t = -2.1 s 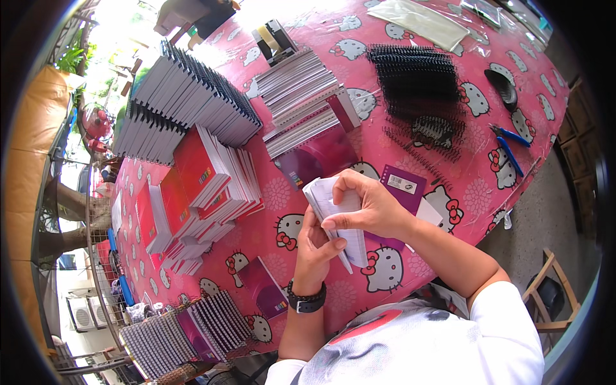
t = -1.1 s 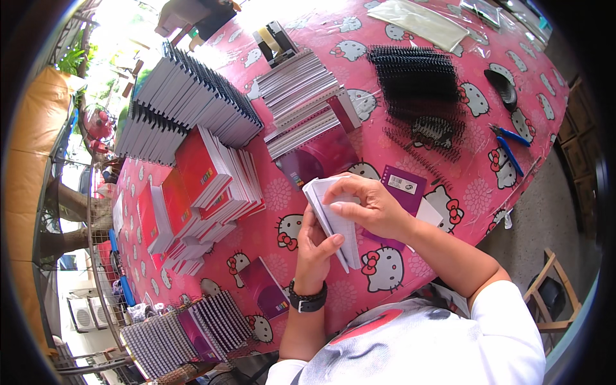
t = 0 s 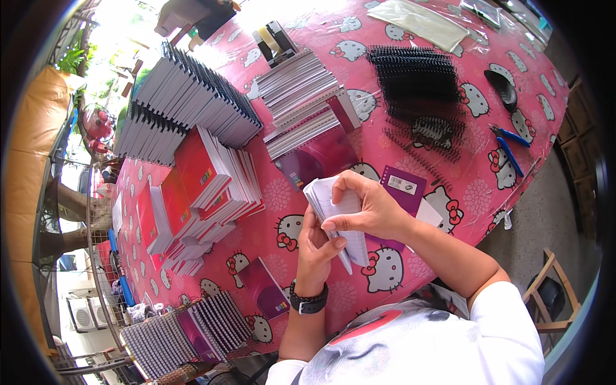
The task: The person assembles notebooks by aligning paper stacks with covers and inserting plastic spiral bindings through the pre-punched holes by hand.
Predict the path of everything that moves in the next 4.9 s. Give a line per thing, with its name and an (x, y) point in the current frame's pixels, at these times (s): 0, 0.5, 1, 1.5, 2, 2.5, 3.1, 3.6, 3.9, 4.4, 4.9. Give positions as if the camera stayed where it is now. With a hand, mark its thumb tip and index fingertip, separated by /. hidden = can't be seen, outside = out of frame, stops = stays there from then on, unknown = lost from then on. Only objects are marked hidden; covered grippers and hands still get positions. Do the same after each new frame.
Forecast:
left hand: (345, 240)/(322, 194) (344, 239)/(325, 196) (325, 234)/(330, 204) (331, 235)/(328, 201) (334, 238)/(327, 200) (337, 237)/(326, 199) (343, 234)/(318, 194) (346, 235)/(318, 194) (345, 237)/(320, 194) (341, 237)/(324, 197) (328, 232)/(328, 202)

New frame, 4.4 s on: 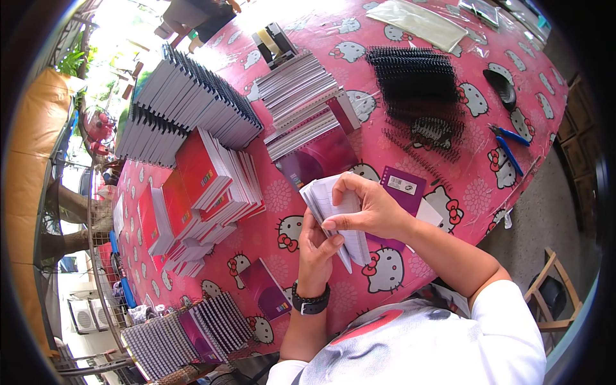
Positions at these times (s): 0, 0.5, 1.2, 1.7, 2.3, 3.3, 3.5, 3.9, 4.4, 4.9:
left hand: (341, 237)/(324, 197) (328, 233)/(328, 203) (335, 230)/(316, 199) (339, 232)/(319, 210) (337, 233)/(317, 207) (333, 237)/(317, 206) (332, 238)/(318, 206) (327, 234)/(315, 204) (342, 234)/(318, 209) (337, 236)/(316, 208)
right hand: (325, 228)/(340, 202) (326, 222)/(339, 201) (336, 213)/(327, 200) (324, 227)/(331, 210) (325, 231)/(330, 213) (327, 228)/(334, 211) (328, 225)/(335, 210) (330, 212)/(325, 194) (326, 233)/(341, 212) (326, 231)/(341, 211)

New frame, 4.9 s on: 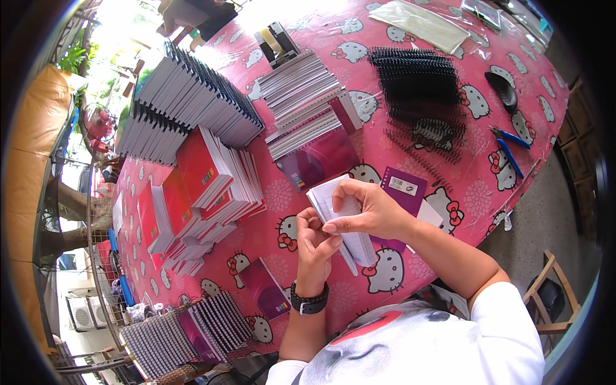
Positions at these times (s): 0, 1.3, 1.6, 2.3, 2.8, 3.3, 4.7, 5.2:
left hand: (338, 237)/(317, 208) (328, 237)/(317, 206) (329, 237)/(318, 206) (332, 236)/(316, 206) (337, 234)/(316, 206) (338, 234)/(317, 207) (334, 235)/(314, 207) (323, 236)/(323, 202)
right hand: (327, 231)/(342, 211) (329, 227)/(329, 214) stops

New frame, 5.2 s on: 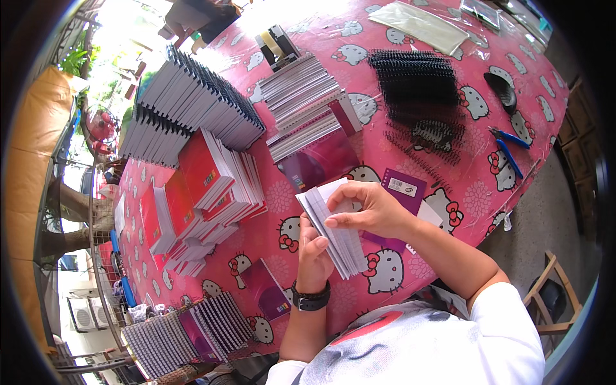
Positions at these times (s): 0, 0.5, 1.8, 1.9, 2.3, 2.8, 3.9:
left hand: (323, 237)/(323, 204) (320, 237)/(325, 205) (340, 234)/(316, 209) (339, 234)/(315, 209) stops

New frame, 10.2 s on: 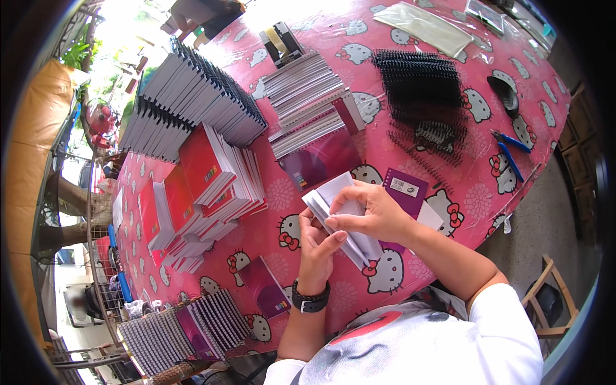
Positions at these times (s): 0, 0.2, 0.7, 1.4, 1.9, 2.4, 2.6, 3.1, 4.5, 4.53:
left hand: (342, 232)/(321, 203) (344, 232)/(321, 205) (344, 233)/(322, 203) (340, 234)/(321, 204) (345, 230)/(320, 205) (353, 233)/(323, 205) (357, 232)/(326, 204) (349, 230)/(326, 204) (356, 233)/(316, 190) (357, 233)/(317, 189)
right hand: (331, 225)/(338, 213) (329, 229)/(340, 213) (330, 224)/(339, 213) (334, 216)/(339, 209) (346, 207)/(331, 199) (337, 228)/(342, 218) (338, 228)/(344, 217) (341, 222)/(346, 212) (337, 228)/(343, 218) (338, 229)/(344, 218)

